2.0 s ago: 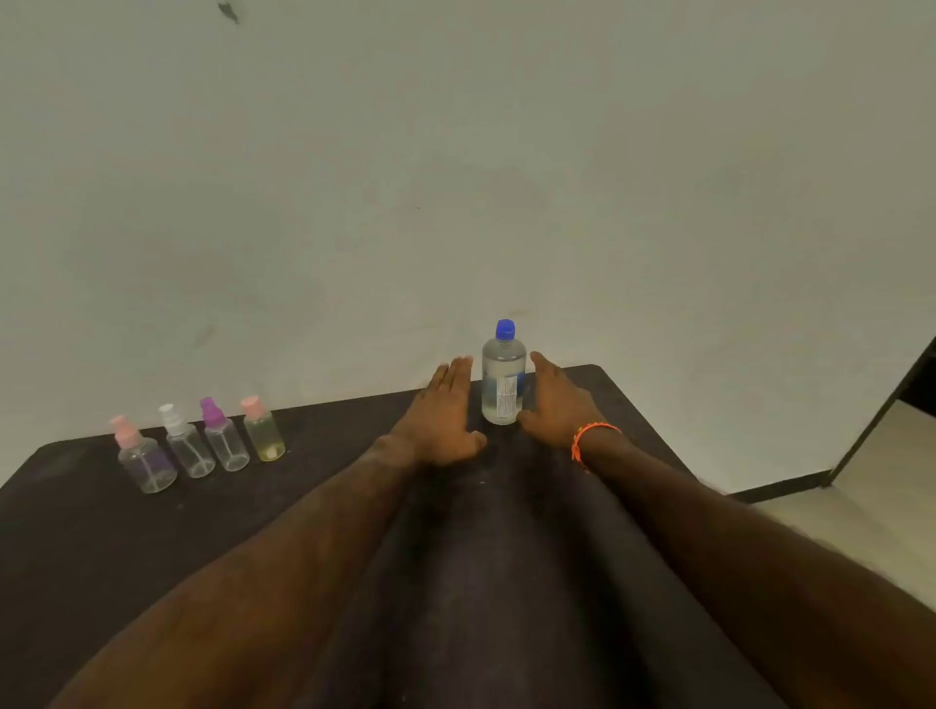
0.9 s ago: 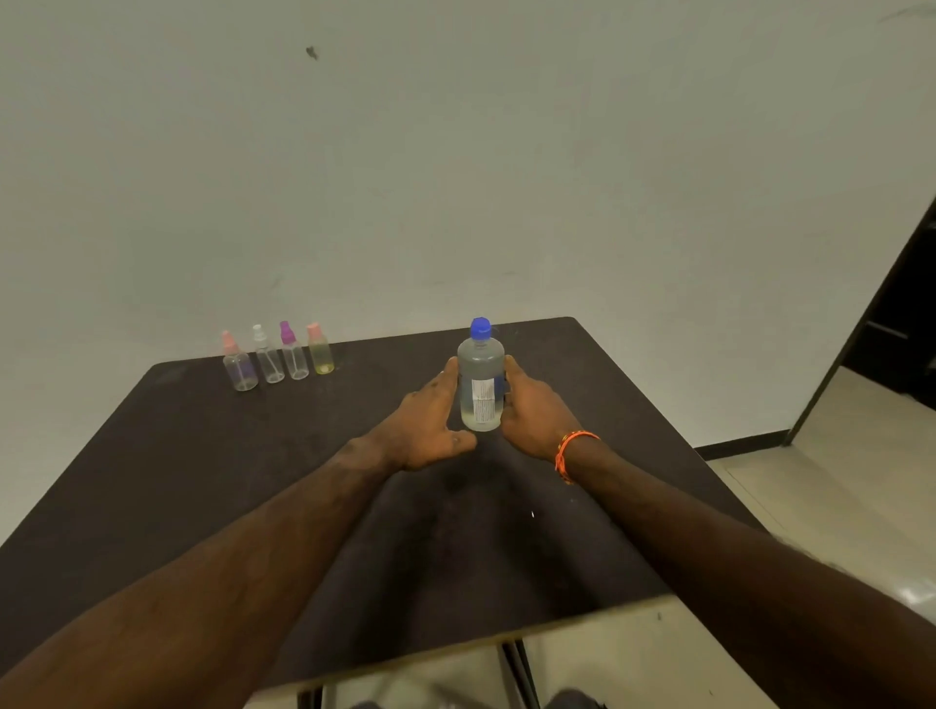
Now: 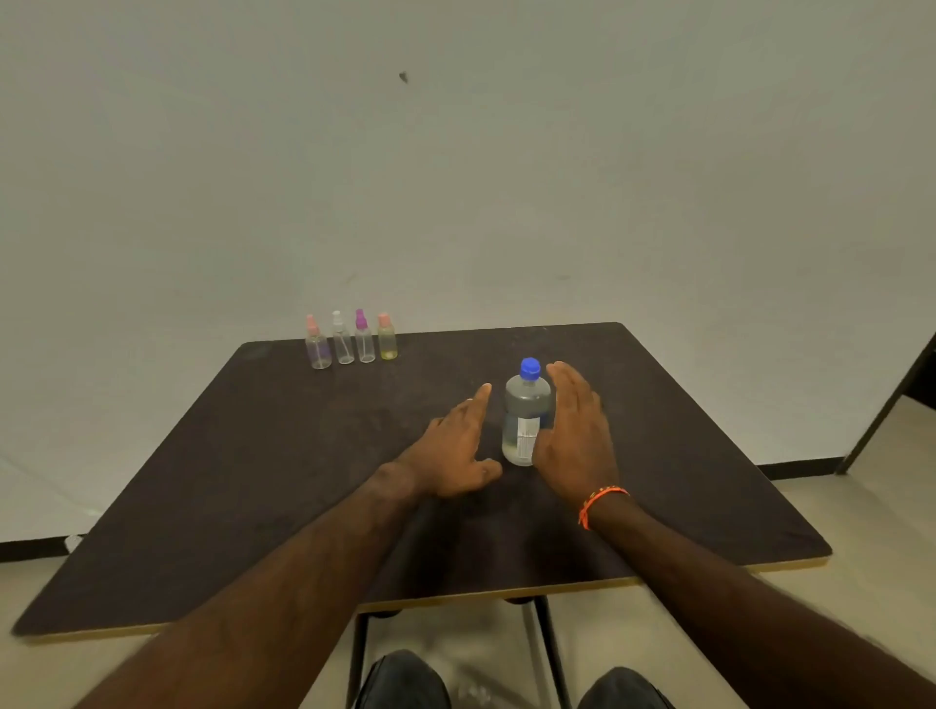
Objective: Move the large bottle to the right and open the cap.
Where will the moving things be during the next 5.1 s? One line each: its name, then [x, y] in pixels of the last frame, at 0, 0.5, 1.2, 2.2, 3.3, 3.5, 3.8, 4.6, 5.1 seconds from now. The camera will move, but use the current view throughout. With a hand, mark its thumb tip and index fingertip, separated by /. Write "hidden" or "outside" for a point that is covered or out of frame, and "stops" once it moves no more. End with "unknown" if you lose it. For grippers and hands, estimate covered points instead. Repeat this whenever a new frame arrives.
small yellowish bottle: [386, 344] [386, 344] [386, 344] [371, 374] [358, 420] stops
pink screw cap: [385, 320] [385, 320] [385, 320] [368, 351] [355, 393] [355, 392] stops
small clear bottle: [364, 345] [364, 345] [364, 345] [351, 373] [332, 421] stops
purple spray nozzle: [361, 319] [361, 319] [361, 319] [345, 346] [327, 389] stops
small clear bottle: [342, 346] [342, 346] [342, 346] [335, 377] [313, 431] stops
white spray nozzle: [338, 320] [338, 320] [338, 320] [327, 351] [306, 399] stops
small spray bottle with pink nozzle: [317, 346] [317, 346] [317, 346] [313, 376] [286, 429] stops
left hand: [496, 465]/[487, 383] [378, 402]/[338, 342] [344, 351]/[300, 329] [333, 384]/[332, 375] [310, 445]/[298, 413] [306, 444]/[292, 418] [304, 449]/[283, 416] [358, 427]/[335, 370] [509, 448]/[466, 369]
right hand: [538, 430]/[553, 369] [407, 422]/[396, 363] [371, 352]/[410, 307] [358, 375]/[356, 360] [351, 436]/[353, 390] [354, 435]/[356, 393] [359, 429]/[365, 386] [405, 407]/[400, 360] [539, 383]/[544, 345]

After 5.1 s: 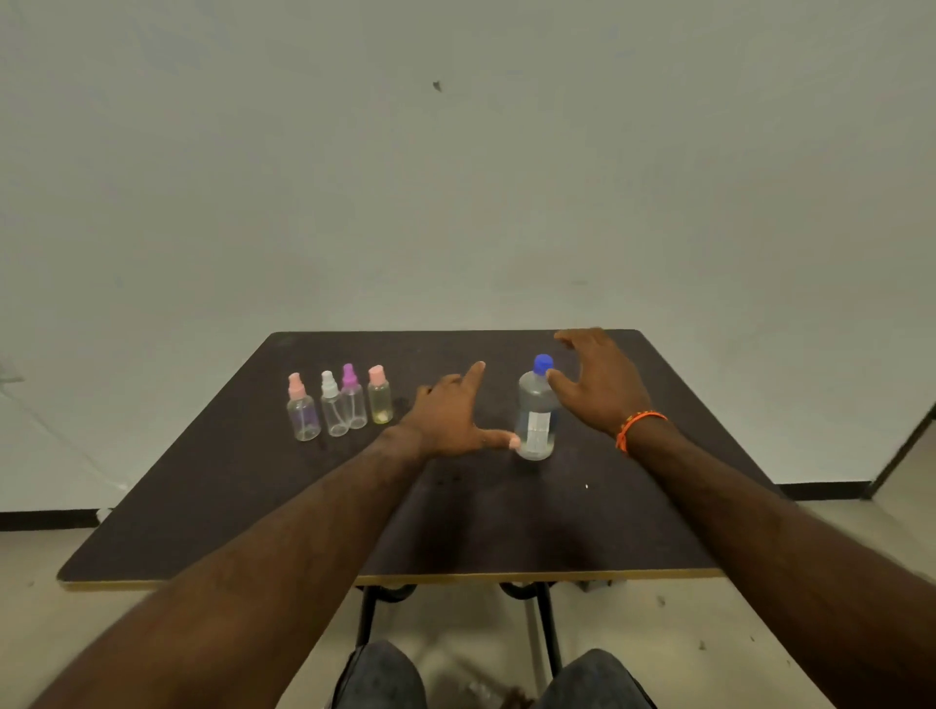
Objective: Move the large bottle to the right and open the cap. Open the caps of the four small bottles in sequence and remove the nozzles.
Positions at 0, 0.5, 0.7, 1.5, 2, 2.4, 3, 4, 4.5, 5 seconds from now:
large clear labeled bottle: [538, 415] [535, 418] [535, 417] [535, 418] [535, 417] [533, 417] [534, 416] [535, 416] [559, 404] [590, 386]
blue screw cap: [543, 363] [542, 363] [541, 364] [542, 363] [541, 361] [541, 364] [542, 360] [541, 359] [616, 402] [628, 437]
left hand: [518, 439]/[481, 363] [555, 412]/[528, 376] [554, 411]/[526, 372] [555, 411]/[525, 372] [555, 411]/[526, 374] [554, 413]/[525, 377] [553, 411]/[524, 374] [553, 410]/[524, 370] [577, 396]/[552, 359] [604, 379]/[580, 345]
right hand: [550, 378]/[556, 342] [532, 369]/[544, 366] [541, 370]/[532, 359] [536, 376]/[537, 361] [535, 369]/[536, 358] [529, 369]/[535, 347] [534, 368]/[536, 345] [544, 369]/[532, 347] [612, 413]/[608, 397] [619, 442]/[629, 429]

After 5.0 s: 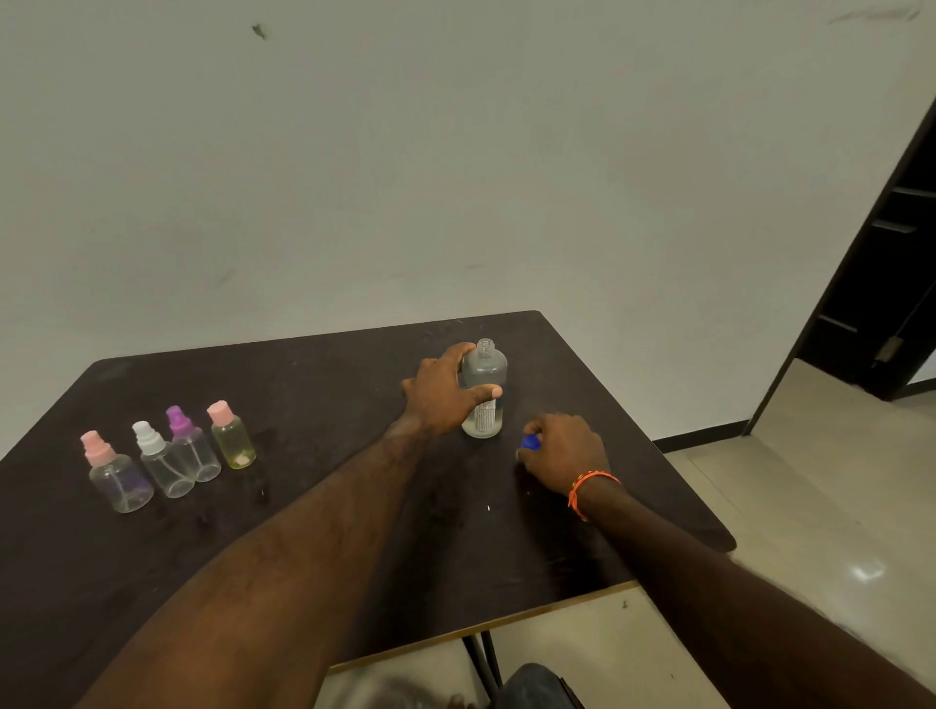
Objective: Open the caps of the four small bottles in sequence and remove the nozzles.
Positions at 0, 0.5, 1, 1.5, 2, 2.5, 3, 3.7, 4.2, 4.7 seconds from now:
small yellowish bottle: [234, 444] [234, 444] [234, 444] [234, 444] [246, 450] [335, 482] [352, 495] stops
pink screw cap: [221, 412] [221, 412] [221, 412] [221, 412] [236, 416] [328, 445] [344, 458] [343, 455] [344, 450] [441, 438]
left hand: [498, 382]/[471, 344] [488, 398]/[434, 336] [344, 422]/[301, 362] [206, 445]/[187, 384] [218, 450]/[214, 387] [332, 497]/[313, 419] [359, 497]/[351, 478] [360, 494]/[349, 480] stops
right hand: [522, 448]/[531, 431] [533, 467]/[565, 406] [426, 414]/[425, 368] [249, 456]/[260, 382] [247, 445]/[263, 376] [337, 483]/[350, 394] [336, 471]/[350, 446] [338, 461]/[344, 448] [341, 456]/[340, 446] [437, 442]/[444, 438]

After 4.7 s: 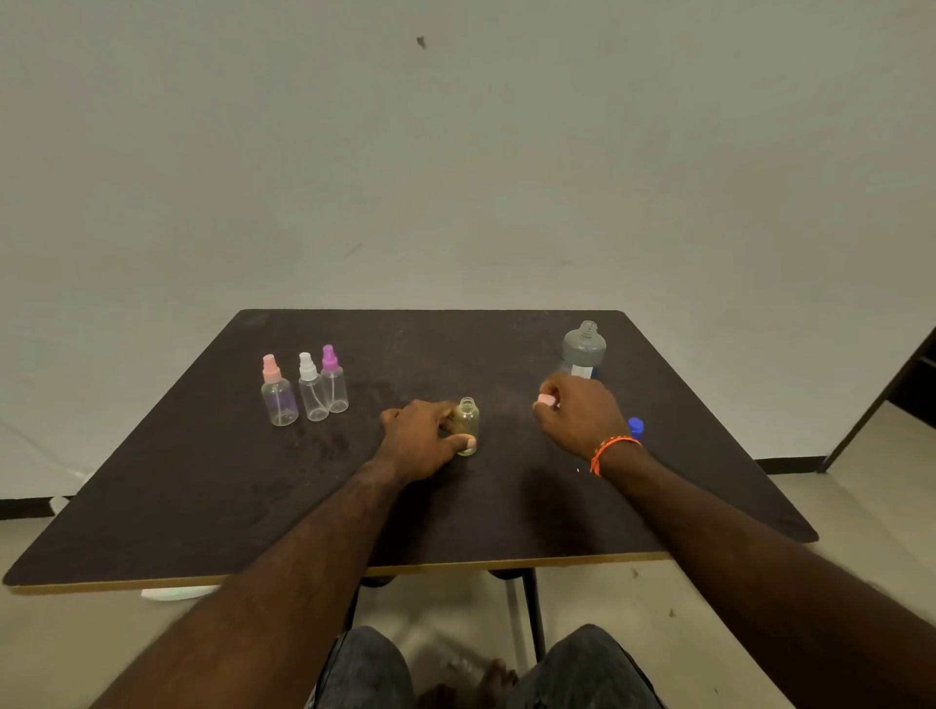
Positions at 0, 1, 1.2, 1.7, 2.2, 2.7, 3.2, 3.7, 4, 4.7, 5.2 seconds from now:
small yellowish bottle: [467, 430] [464, 434] [464, 434] [450, 402] [444, 376] stops
pink screw cap: [546, 399] [601, 439] stops
small clear bottle: [335, 389] [335, 389] [335, 389] [335, 389] [335, 389] [331, 388] [327, 387] [401, 415] [442, 430] stops
purple spray nozzle: [329, 357] [329, 357] [329, 357] [329, 357] [329, 357] [327, 354] [325, 352] [402, 383] [445, 394] stops
left hand: [471, 431]/[458, 422] [403, 397]/[387, 349] [377, 385]/[364, 345] [449, 411]/[448, 407] [443, 394]/[438, 366] [349, 359]/[346, 333] [334, 361]/[328, 353] [396, 396]/[401, 380] [446, 429]/[443, 407] [449, 425]/[444, 419] [448, 428]/[442, 419]
right hand: [542, 402]/[547, 400] [462, 380]/[461, 350] [443, 418]/[455, 390] [444, 401]/[453, 359] [433, 379]/[453, 331] [382, 347]/[368, 296] [340, 387]/[348, 327] [407, 412]/[423, 352] [440, 419]/[457, 351] [440, 417]/[450, 401] [442, 407]/[445, 399]

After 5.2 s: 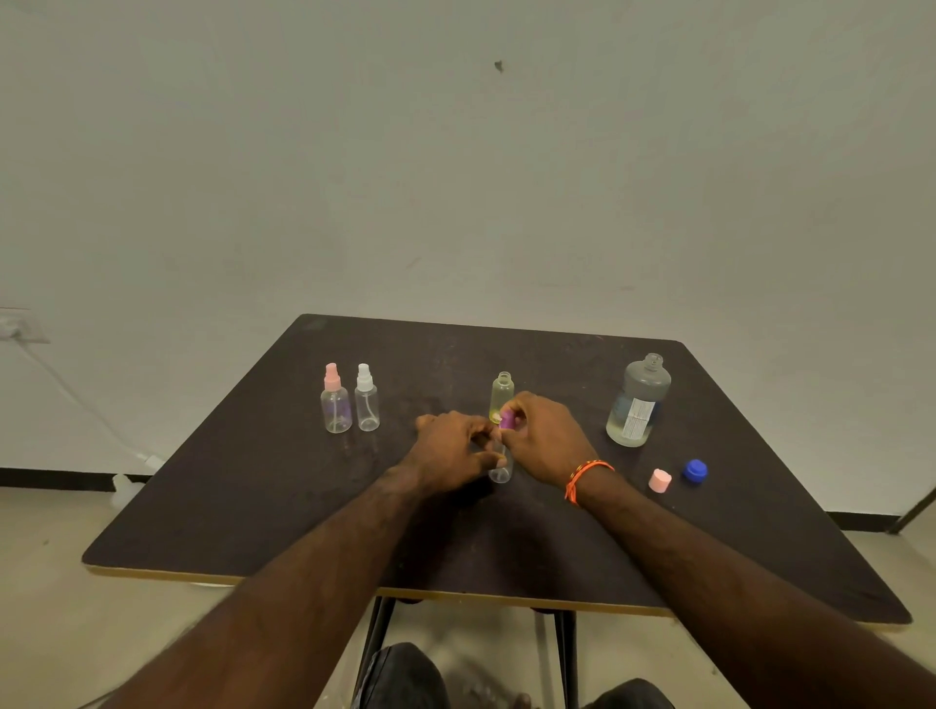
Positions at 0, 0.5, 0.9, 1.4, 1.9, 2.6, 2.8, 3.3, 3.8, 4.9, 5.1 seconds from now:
small clear bottle: [500, 459] [502, 460] [502, 460] [502, 460] [503, 459] [564, 458] [566, 458] [570, 451] [579, 410] [567, 400] [567, 400]
purple spray nozzle: [507, 420] [510, 419] [510, 419] [509, 417] [518, 409] [700, 463] [695, 483] [687, 488] stops
left hand: [502, 452]/[495, 443] [507, 458]/[498, 444] [512, 455]/[495, 448] [509, 455]/[496, 445] [510, 454]/[494, 446] [557, 445]/[546, 426] [558, 446]/[547, 428] [563, 441]/[547, 431] [570, 411]/[548, 403] [438, 384]/[423, 347] [394, 378]/[363, 352]
right hand: [499, 432]/[502, 423] [505, 429]/[507, 431] [497, 429]/[507, 424] [500, 430]/[505, 423] [506, 415]/[516, 416] [690, 460]/[695, 465] [689, 474]/[696, 477] [676, 479]/[689, 467] [597, 437]/[591, 426] [503, 432]/[492, 410] [455, 432]/[449, 408]

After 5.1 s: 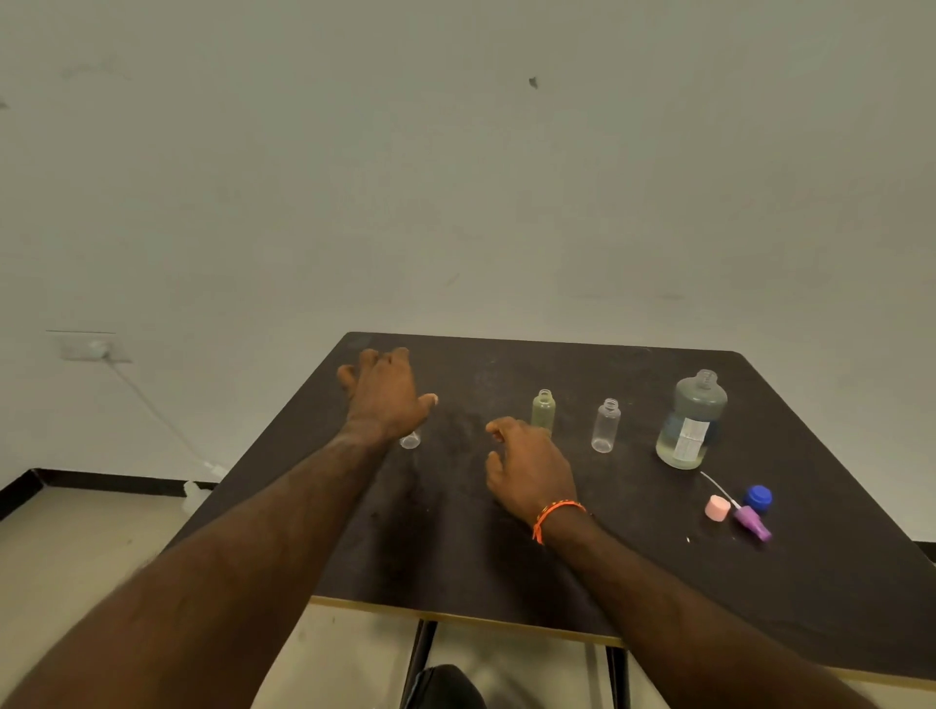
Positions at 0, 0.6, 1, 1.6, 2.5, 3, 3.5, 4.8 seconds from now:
small clear bottle: [409, 439] [462, 445] [543, 484] stops
white spray nozzle: hidden [463, 414] [548, 445] [547, 442] [548, 446] [545, 448] [545, 447] [569, 422]
left hand: [433, 397]/[404, 371] [481, 434]/[458, 423] [562, 461]/[539, 460] [556, 484]/[553, 465] stops
right hand: [494, 453]/[488, 428] [502, 457]/[500, 432] [577, 461]/[566, 438] [540, 443]/[544, 441] [548, 454]/[538, 452] [544, 457]/[536, 451] [547, 455]/[540, 449] [571, 430]/[555, 421]

